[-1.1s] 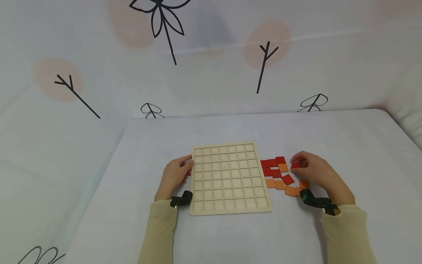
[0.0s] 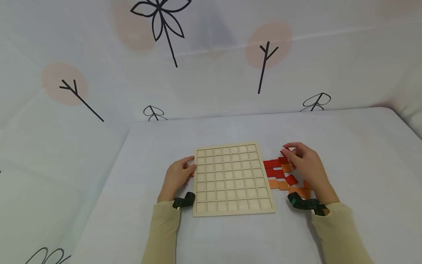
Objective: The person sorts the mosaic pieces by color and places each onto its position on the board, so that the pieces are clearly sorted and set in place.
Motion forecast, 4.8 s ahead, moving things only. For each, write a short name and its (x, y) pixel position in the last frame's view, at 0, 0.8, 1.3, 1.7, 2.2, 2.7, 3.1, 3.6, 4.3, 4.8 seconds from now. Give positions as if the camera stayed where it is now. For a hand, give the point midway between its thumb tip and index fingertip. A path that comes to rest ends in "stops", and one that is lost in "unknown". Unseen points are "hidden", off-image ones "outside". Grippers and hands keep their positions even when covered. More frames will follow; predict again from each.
red square mosaic tile: (285, 152) (255, 157) (239, 165) (230, 168) (223, 166) (216, 166) (208, 171) (204, 175) (202, 176) (200, 176)
right hand: (290, 149) (262, 156) (245, 164) (236, 167) (229, 166) (222, 165) (215, 169) (210, 174) (209, 176) (208, 177)

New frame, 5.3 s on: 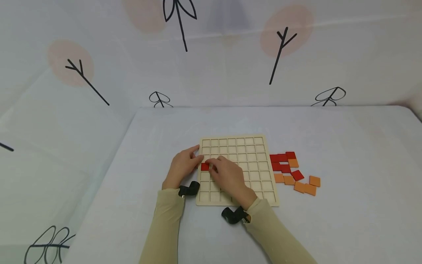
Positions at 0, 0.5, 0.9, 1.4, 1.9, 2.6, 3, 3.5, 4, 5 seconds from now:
right hand: (214, 167) (215, 167) (220, 166) (230, 162) (245, 156) (267, 156) (275, 152) (290, 151) (296, 157) (296, 150)

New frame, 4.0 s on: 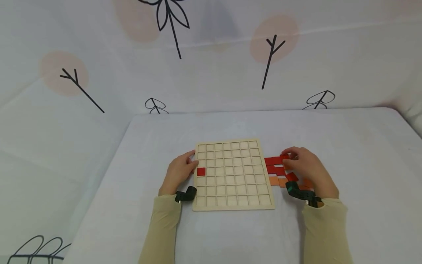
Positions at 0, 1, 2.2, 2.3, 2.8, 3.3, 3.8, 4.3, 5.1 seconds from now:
red square mosaic tile: (285, 157) (285, 151) (268, 148) (267, 148) (259, 150) (249, 155) (238, 158) (228, 161) (217, 166)
right hand: (290, 159) (289, 152) (271, 148) (269, 149) (261, 153) (253, 155) (243, 158) (234, 161) (224, 165)

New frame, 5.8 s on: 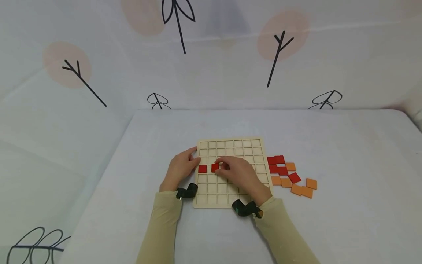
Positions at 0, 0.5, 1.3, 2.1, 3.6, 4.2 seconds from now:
right hand: (221, 169) (220, 170) (219, 169) (239, 159) (273, 146) (283, 146)

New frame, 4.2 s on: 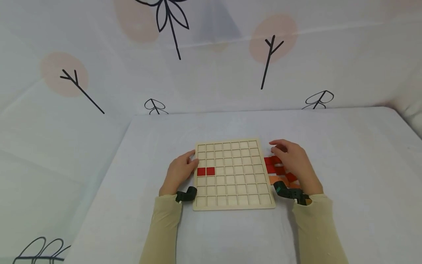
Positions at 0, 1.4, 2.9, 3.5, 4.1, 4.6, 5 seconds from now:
red square mosaic tile: (276, 160) (277, 161) (273, 150) (259, 153) (248, 157) (238, 161) (230, 166)
right hand: (278, 146) (282, 163) (276, 149) (264, 153) (253, 158) (245, 162) (236, 167)

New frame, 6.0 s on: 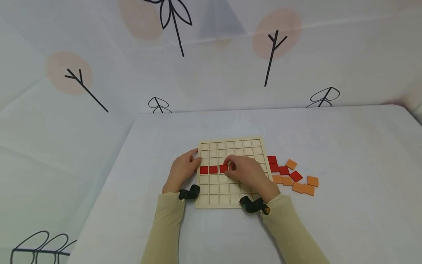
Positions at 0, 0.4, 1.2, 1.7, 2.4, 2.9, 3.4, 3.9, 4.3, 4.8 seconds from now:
right hand: (232, 170) (230, 171) (230, 171) (234, 167) (249, 159) (259, 156) (265, 155) (270, 154) (275, 155) (278, 158)

